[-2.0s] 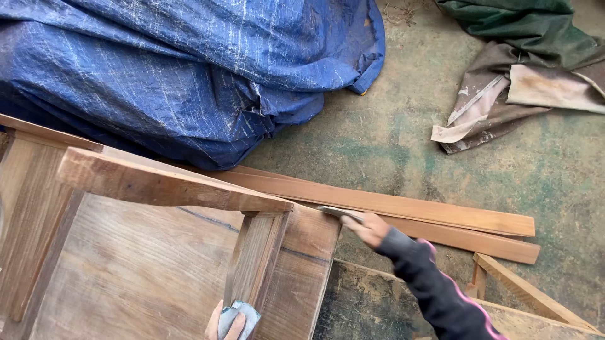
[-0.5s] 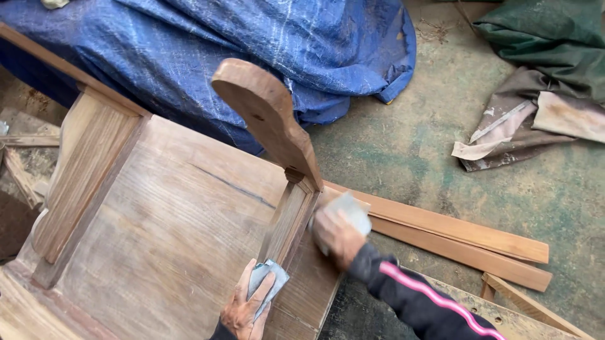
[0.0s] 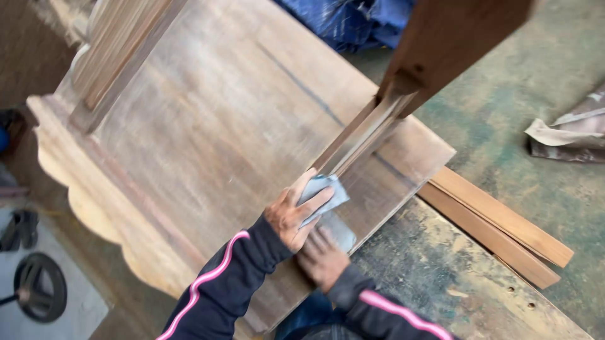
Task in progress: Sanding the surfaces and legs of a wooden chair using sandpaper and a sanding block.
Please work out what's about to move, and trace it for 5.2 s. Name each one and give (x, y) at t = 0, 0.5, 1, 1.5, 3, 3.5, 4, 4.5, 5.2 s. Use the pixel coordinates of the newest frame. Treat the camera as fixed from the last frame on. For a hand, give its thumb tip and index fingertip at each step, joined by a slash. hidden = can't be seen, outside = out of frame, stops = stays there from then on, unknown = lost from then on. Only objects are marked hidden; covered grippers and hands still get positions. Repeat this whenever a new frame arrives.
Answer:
folded blue-gray sandpaper: (322, 195) (308, 198) (306, 198) (321, 198) (330, 193) (310, 185) (329, 188) (339, 184) (318, 184)
gray sandpaper pad: (335, 234) (347, 220) (367, 198) (382, 190) (423, 200) (445, 172) (443, 179) (424, 199) (346, 257)
left hand: (316, 214)/(327, 189) (307, 216)/(314, 193) (305, 218)/(312, 193) (315, 221)/(331, 194) (323, 209)/(340, 188) (306, 198)/(319, 180) (322, 207)/(338, 184) (332, 203)/(350, 181) (315, 205)/(324, 183)
right hand: (308, 268)/(296, 250) (327, 243)/(316, 230) (345, 220)/(338, 204) (359, 214)/(345, 192) (415, 209)/(424, 194) (423, 184)/(436, 175) (442, 186)/(434, 178) (405, 206)/(402, 201) (331, 263)/(329, 257)

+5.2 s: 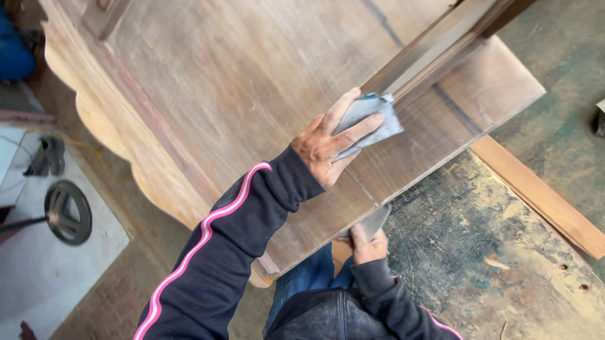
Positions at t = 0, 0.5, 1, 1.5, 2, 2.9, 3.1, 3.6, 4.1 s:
folded blue-gray sandpaper: (367, 121) (390, 127) (425, 133) (440, 136) (456, 103) (462, 126) (469, 123) (473, 101) (485, 108)
gray sandpaper pad: (374, 221) (360, 240) (357, 261) (340, 282) (344, 293) (331, 317) (387, 268) (392, 259) (399, 232)
left hand: (356, 149)/(377, 117) (371, 153)/(401, 123) (400, 160)/(435, 136) (413, 159)/(448, 136) (414, 127)/(453, 108) (419, 147)/(462, 130) (426, 146)/(469, 124) (425, 126)/(467, 105) (432, 134)/(479, 116)
right hand: (357, 225)/(354, 219) (346, 243)/(341, 237) (357, 264)/(365, 246) (344, 281)/(348, 260) (347, 295)/(346, 278) (333, 314)/(339, 294) (388, 274)/(381, 257) (383, 269)/(380, 252) (387, 244)/(380, 236)

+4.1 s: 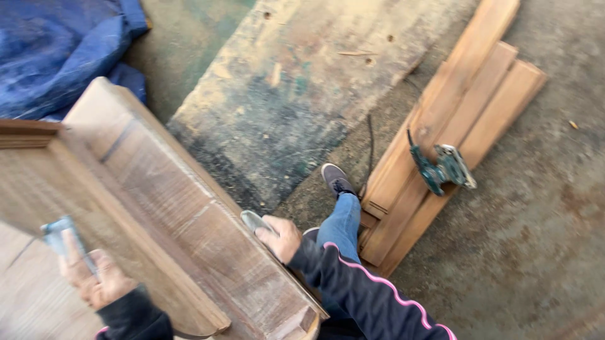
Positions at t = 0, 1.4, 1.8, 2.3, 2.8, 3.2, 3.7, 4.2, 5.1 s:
folded blue-gray sandpaper: (62, 236) (90, 253) (104, 269) (94, 286) (95, 289) (97, 282) (91, 286) (86, 286) (83, 284)
gray sandpaper pad: (257, 224) (236, 188) (254, 289) (159, 202) (165, 205) (133, 163) (126, 172) (123, 164) (204, 263)
left hand: (97, 256)/(69, 238) (119, 263)/(89, 246) (132, 271)/(97, 264) (121, 295)/(85, 283) (120, 296)/(82, 283) (123, 293)/(87, 279) (116, 297)/(80, 282) (112, 297)/(76, 283) (107, 292)/(70, 279)
right hand: (264, 237)/(266, 238) (232, 195)/(230, 193) (274, 302)/(239, 300) (188, 228)/(145, 220) (181, 212)/(154, 217) (165, 181)/(132, 184) (152, 187)/(116, 189) (149, 179)/(115, 178) (219, 272)/(195, 271)

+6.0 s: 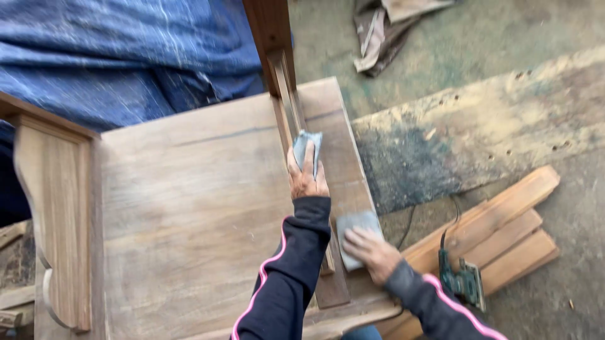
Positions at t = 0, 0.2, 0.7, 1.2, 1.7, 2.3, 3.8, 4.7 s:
folded blue-gray sandpaper: (307, 149) (311, 158) (299, 157) (302, 164) (300, 170) (302, 168) (311, 163) (312, 153)
gray sandpaper pad: (359, 237) (357, 234) (337, 150) (300, 94) (323, 145) (329, 186) (351, 120) (362, 194)
left hand: (319, 163)/(310, 144) (322, 172)/(313, 152) (307, 171)/(295, 154) (309, 173)/(307, 167) (302, 176)/(315, 174) (308, 181)/(322, 186) (319, 177)/(315, 171) (318, 164)/(310, 153)
right hand: (370, 260)/(346, 243) (364, 254)/(344, 238) (341, 167)/(330, 155) (302, 111)/(291, 90) (321, 153)/(317, 135) (340, 201)/(323, 179) (354, 134)/(342, 116) (373, 213)/(353, 195)

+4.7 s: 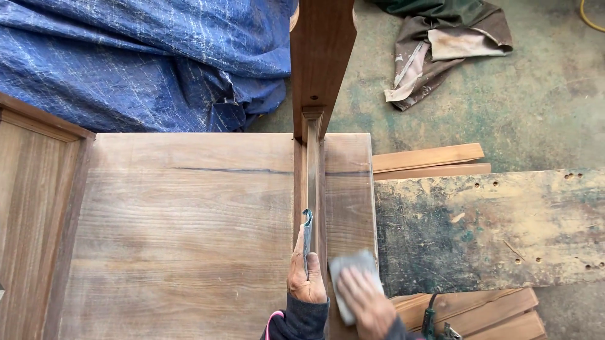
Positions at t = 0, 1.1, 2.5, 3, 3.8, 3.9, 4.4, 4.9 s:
folded blue-gray sandpaper: (307, 236) (307, 237) (306, 234) (307, 233) (306, 227) stops
gray sandpaper pad: (354, 281) (374, 151) (373, 173) (346, 159) (349, 252) (353, 306) (350, 316) (353, 334)
left hand: (311, 255)/(304, 233) (311, 255)/(301, 231) (310, 252)/(299, 228) (312, 251)/(301, 226) (309, 245)/(299, 221) stops
right hand: (361, 307)/(344, 283) (373, 164)/(364, 146) (371, 194)/(362, 168) (339, 184)/(327, 159) (352, 280)/(330, 251) (348, 329)/(334, 306) outside/(329, 316) outside/(334, 336)

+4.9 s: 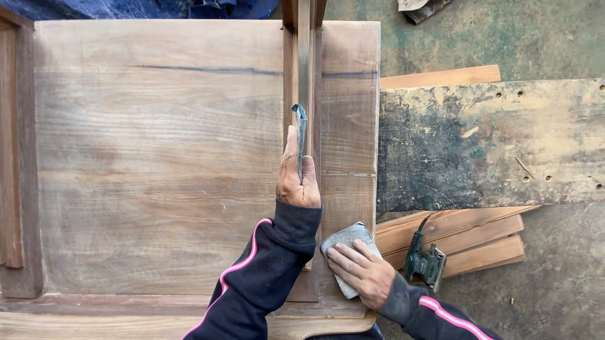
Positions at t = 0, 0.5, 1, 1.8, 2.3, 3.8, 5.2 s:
folded blue-gray sandpaper: (301, 134) (302, 136) (305, 133) (299, 135) (316, 145) (299, 86) (288, 45)
gray sandpaper pad: (350, 255) (347, 263) (373, 256) (385, 158) (358, 169) (362, 193) (377, 186)
left hand: (307, 157)/(291, 131) (308, 159)/(291, 131) (312, 155)/(295, 128) (308, 156)/(294, 132) (320, 167)/(303, 135) (291, 99)/(292, 69) (282, 73)/(281, 31)
right hand: (353, 280)/(330, 256) (351, 284)/(329, 265) (379, 278)/(359, 251) (379, 180)/(368, 147) (350, 193)/(338, 162) (344, 208)/(345, 188) (360, 209)/(359, 192)

